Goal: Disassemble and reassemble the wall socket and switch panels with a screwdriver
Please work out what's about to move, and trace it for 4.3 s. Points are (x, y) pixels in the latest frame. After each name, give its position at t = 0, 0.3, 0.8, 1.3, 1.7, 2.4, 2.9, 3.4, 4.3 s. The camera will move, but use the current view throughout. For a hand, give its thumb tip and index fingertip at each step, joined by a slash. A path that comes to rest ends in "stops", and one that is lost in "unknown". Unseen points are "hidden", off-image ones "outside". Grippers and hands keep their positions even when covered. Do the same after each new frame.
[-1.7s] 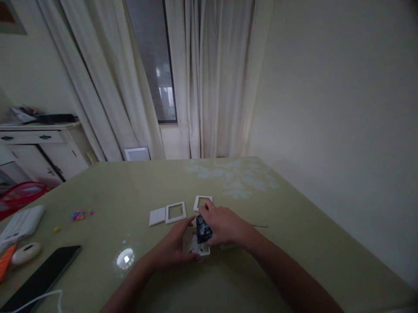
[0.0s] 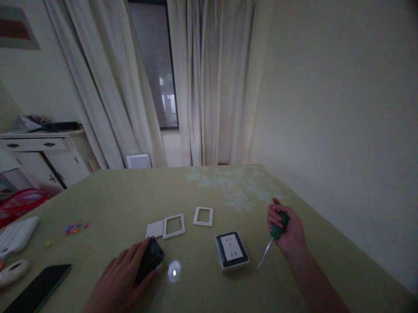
green-handled screwdriver: (275, 234) (269, 237) (267, 242) (265, 229) (265, 232) (260, 237) (261, 240) (243, 234) (222, 222)
wall socket panel with back box: (232, 250) (232, 250) (232, 250) (232, 250) (225, 258) (226, 258) (226, 259) (222, 258) (213, 253)
black switch module: (151, 258) (151, 250) (151, 248) (143, 252) stops
white switch back box: (157, 268) (158, 259) (156, 258) (136, 268) stops
left hand: (153, 265)/(150, 239) (152, 258)/(146, 235) (151, 254)/(148, 228) (212, 265)/(209, 227) (223, 281)/(224, 242) (223, 280)/(224, 241) (223, 281)/(224, 241) (218, 279)/(220, 241) (220, 274)/(220, 236)
right hand: (275, 207)/(275, 200) (269, 209)/(269, 205) (265, 209)/(266, 208) (276, 212)/(282, 210) (275, 212)/(279, 212) (269, 218)/(273, 216) (270, 219)/(273, 217) (242, 216)/(243, 220) (212, 221)/(218, 218)

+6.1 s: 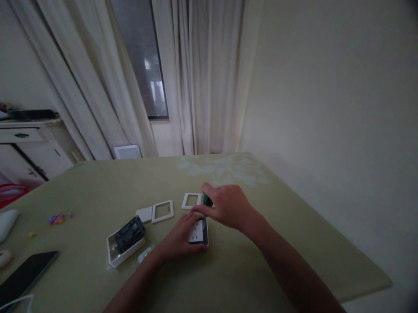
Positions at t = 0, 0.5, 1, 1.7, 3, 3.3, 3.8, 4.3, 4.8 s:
left hand: (205, 249)/(206, 218) (205, 249)/(205, 218) (205, 249)/(205, 218) (204, 248)/(204, 218) (205, 248)/(205, 218) (206, 240)/(207, 217) (210, 222)/(207, 220) (207, 224)/(206, 223) (206, 226)/(207, 226)
right hand: (197, 204)/(204, 198) (196, 203)/(203, 203) (198, 203)/(199, 201) (201, 200)/(199, 198) (199, 203)/(187, 190) (193, 207)/(183, 193) (195, 205)/(187, 183) (193, 209)/(185, 185) (193, 208)/(185, 185)

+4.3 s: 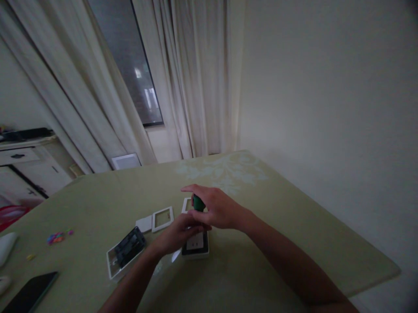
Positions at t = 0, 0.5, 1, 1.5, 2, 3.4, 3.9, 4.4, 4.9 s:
green-handled screwdriver: (199, 207) (200, 208) (199, 209) (200, 208) (192, 214) (193, 218) (193, 223) (195, 220) (197, 219)
wall socket panel with back box: (195, 243) (195, 243) (191, 247) (190, 244) (203, 244) (203, 245) (206, 249) stops
left hand: (207, 228)/(207, 227) (206, 231)/(208, 230) (204, 233)/(205, 232) (193, 255)/(196, 225) (204, 261)/(205, 224) (206, 262)/(207, 228) (209, 267)/(208, 234) stops
right hand: (190, 214)/(181, 190) (190, 214)/(181, 191) (189, 215)/(180, 194) (190, 205)/(183, 186) (183, 212)/(176, 193) (183, 217)/(183, 212) (185, 218)/(187, 214) (187, 218)/(187, 209) (188, 217)/(194, 213)

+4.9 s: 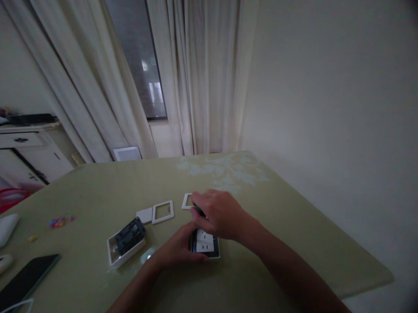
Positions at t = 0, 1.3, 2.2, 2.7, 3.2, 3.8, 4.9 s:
left hand: (206, 261)/(208, 228) (207, 260)/(209, 228) (206, 261)/(208, 229) (206, 260)/(208, 229) (206, 261)/(207, 228) (198, 237)/(202, 228) (199, 234)/(196, 234)
right hand: (190, 211)/(197, 207) (190, 217)/(191, 214) (189, 220)/(187, 211) (186, 215)/(191, 209) (190, 219)/(183, 210) (187, 215)/(181, 203) (185, 221)/(176, 202)

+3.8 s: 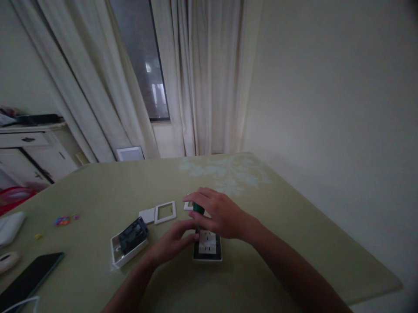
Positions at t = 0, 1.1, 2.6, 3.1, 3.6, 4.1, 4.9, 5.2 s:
green-handled screwdriver: (198, 215) (198, 216) (194, 214) (201, 208) (201, 209) (209, 198) (225, 185) (229, 184)
left hand: (200, 238)/(204, 229) (201, 235)/(198, 235) (204, 235)/(195, 232) (200, 238)/(199, 222) (198, 244)/(197, 234) (201, 241)/(196, 241) (194, 198)/(194, 200) (209, 224)/(210, 224)
right hand: (190, 216)/(184, 204) (187, 222)/(179, 203) (184, 223)/(179, 199) (190, 210)/(187, 190) (191, 208)/(188, 189) (202, 190)/(203, 178) (222, 169)/(223, 160) (228, 165)/(228, 157)

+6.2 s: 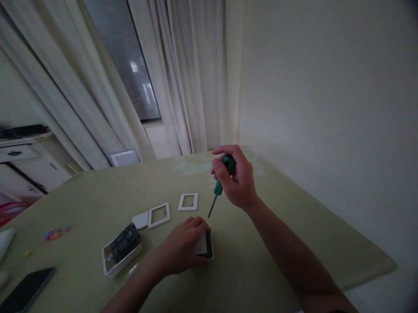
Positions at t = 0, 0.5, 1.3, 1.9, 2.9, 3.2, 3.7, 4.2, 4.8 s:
green-handled screwdriver: (219, 184) (218, 185) (217, 186) (217, 186) (217, 187) (216, 187) (214, 193) (194, 212) (191, 216)
wall socket panel with back box: (201, 245) (203, 246) (202, 249) (201, 247) (196, 258) (191, 259) (186, 259) (182, 255) (186, 247)
left hand: (204, 263)/(211, 235) (205, 265)/(212, 234) (204, 275)/(210, 234) (206, 269)/(209, 228) (204, 240)/(203, 235) (204, 229)/(199, 236) (202, 222)/(196, 236) (192, 215)/(185, 230) (184, 208)/(183, 225)
right hand: (214, 161)/(213, 155) (212, 162)/(211, 156) (210, 163)/(210, 157) (211, 162)/(209, 157) (209, 164)/(207, 158) (209, 164)/(207, 158) (202, 172)/(200, 166) (181, 193)/(190, 191) (179, 196)/(187, 195)

